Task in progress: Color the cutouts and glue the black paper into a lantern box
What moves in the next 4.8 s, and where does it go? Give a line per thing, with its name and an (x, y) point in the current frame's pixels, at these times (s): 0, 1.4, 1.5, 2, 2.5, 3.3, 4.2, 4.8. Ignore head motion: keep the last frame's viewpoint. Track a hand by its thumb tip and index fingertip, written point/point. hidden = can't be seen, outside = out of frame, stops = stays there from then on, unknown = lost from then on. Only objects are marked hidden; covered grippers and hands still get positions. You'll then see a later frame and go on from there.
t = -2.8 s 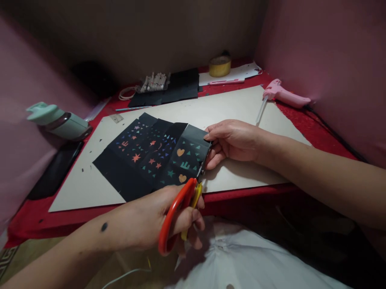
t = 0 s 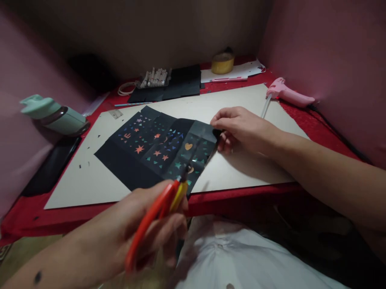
scissors with red and yellow handles: hidden (185, 241) (197, 249) (209, 254) (216, 287) (202, 276) (107, 230) (108, 216)
black paper with colored cutouts: (160, 149) (167, 153) stops
right hand: (213, 128)/(211, 126) (280, 228)/(286, 237) (287, 234)/(296, 240) (290, 225)/(282, 225) (250, 242)/(249, 243) (298, 214)/(309, 229) (244, 219)/(255, 231) (204, 238)/(193, 211)

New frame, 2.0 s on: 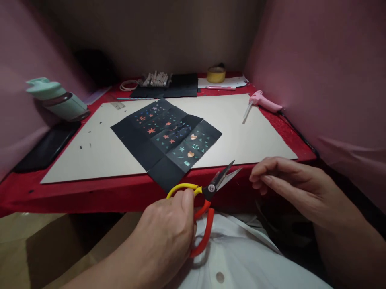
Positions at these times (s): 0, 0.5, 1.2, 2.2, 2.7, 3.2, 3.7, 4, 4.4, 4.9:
scissors with red and yellow handles: (202, 197) (207, 216) (196, 215) (125, 173) (126, 161) (119, 151) (54, 139) (63, 138) (68, 129) (51, 121)
black paper with colored cutouts: (167, 138) (167, 138) (167, 138) (167, 138) (168, 138) (167, 133) (169, 127) (171, 122) (189, 124) (193, 121)
left hand: (183, 215)/(191, 214) (180, 218)/(190, 212) (180, 222)/(183, 220) (158, 185)/(143, 188) (162, 184)/(153, 183) (163, 176)/(150, 175) (107, 156)/(103, 166) (83, 149)/(76, 165) (87, 142)/(72, 152) (153, 110)/(145, 108)
right hand: (257, 176)/(253, 181) (231, 195)/(231, 197) (266, 181)/(275, 195) (229, 194)/(237, 203) (198, 191)/(188, 183) (186, 172)/(181, 172) (181, 144)/(188, 152) (186, 140)/(194, 145) (213, 126)/(229, 138) (222, 112)/(222, 108)

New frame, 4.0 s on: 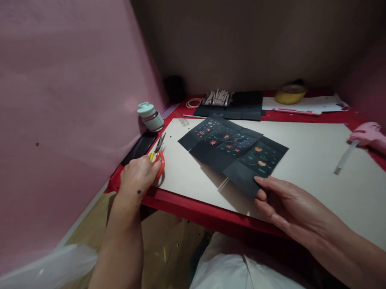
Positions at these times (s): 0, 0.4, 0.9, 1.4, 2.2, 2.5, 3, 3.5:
scissors with red and yellow handles: (157, 156) (162, 152) (154, 147) stops
black paper with colored cutouts: (232, 148) (251, 153) (253, 146) (249, 144) (250, 128) (248, 120) (244, 118) (242, 121)
left hand: (161, 159)/(153, 167) (164, 154)/(155, 160) (215, 131)/(209, 128) (219, 129)/(215, 129) (210, 114)/(210, 112) (208, 112)/(207, 109) stops
right hand: (252, 178)/(265, 191) (299, 177)/(321, 197) (308, 153)/(309, 147) (297, 154)/(300, 148) (307, 143)/(302, 132) (307, 136)/(300, 120) (292, 129)/(294, 124) (293, 132)/(297, 128)

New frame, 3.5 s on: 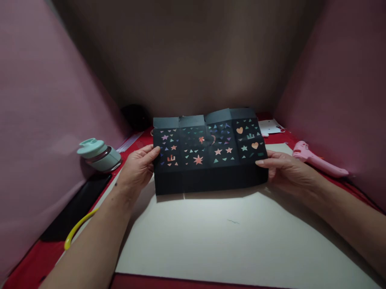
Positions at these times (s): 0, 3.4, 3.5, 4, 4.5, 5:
black paper with colored cutouts: (209, 151) (208, 159) (208, 160) (207, 158) (210, 137) (213, 141)
left hand: (167, 148)/(168, 146) (166, 148)/(168, 150) (167, 149)/(168, 151) (166, 149)/(168, 148) (157, 145)/(161, 139) (157, 147)/(160, 148)
right hand: (253, 164)/(256, 159) (252, 166)/(255, 167) (252, 168)/(254, 167) (254, 168)/(251, 159) (258, 159)/(257, 150) (260, 152)/(257, 147)

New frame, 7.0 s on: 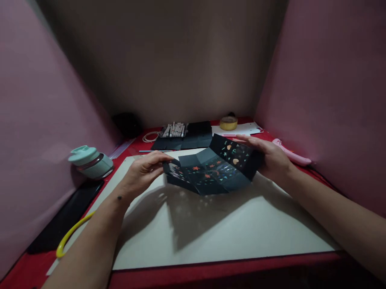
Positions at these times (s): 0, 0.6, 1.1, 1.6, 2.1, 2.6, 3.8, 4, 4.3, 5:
black paper with colored cutouts: (211, 172) (205, 181) (199, 193) (203, 193) (209, 192) (211, 197) (216, 214) (215, 215) (227, 219) (201, 212)
left hand: (170, 166)/(174, 162) (171, 182)/(177, 179) (178, 206)/(184, 195) (196, 192)/(192, 189) (201, 186)/(200, 179) (206, 179)/(200, 169) (207, 200)/(205, 174) (208, 199)/(207, 168) (206, 201)/(216, 167) (184, 184)/(194, 160)
right hand: (243, 140)/(234, 137) (226, 176)/(215, 163) (224, 196)/(206, 172) (223, 203)/(205, 175) (224, 202)/(207, 173) (218, 201)/(207, 172) (207, 180)/(196, 156) (209, 178)/(203, 159) (212, 181)/(215, 171) (207, 175)/(206, 168)

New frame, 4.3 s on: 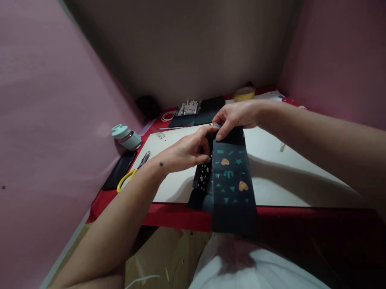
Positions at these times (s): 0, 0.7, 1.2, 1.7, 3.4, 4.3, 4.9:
black paper with colored cutouts: (226, 174) (207, 170) (209, 169) (208, 170) (227, 156) (228, 147) (215, 149)
left hand: (208, 160)/(220, 133) (192, 148)/(201, 129) (202, 151)/(208, 134) (203, 149)/(206, 133) (193, 145)/(195, 137) (189, 164)/(191, 154) (189, 177)/(191, 166)
right hand: (215, 144)/(218, 136) (212, 141)/(210, 135) (216, 144)/(214, 136) (214, 143)/(215, 135) unknown

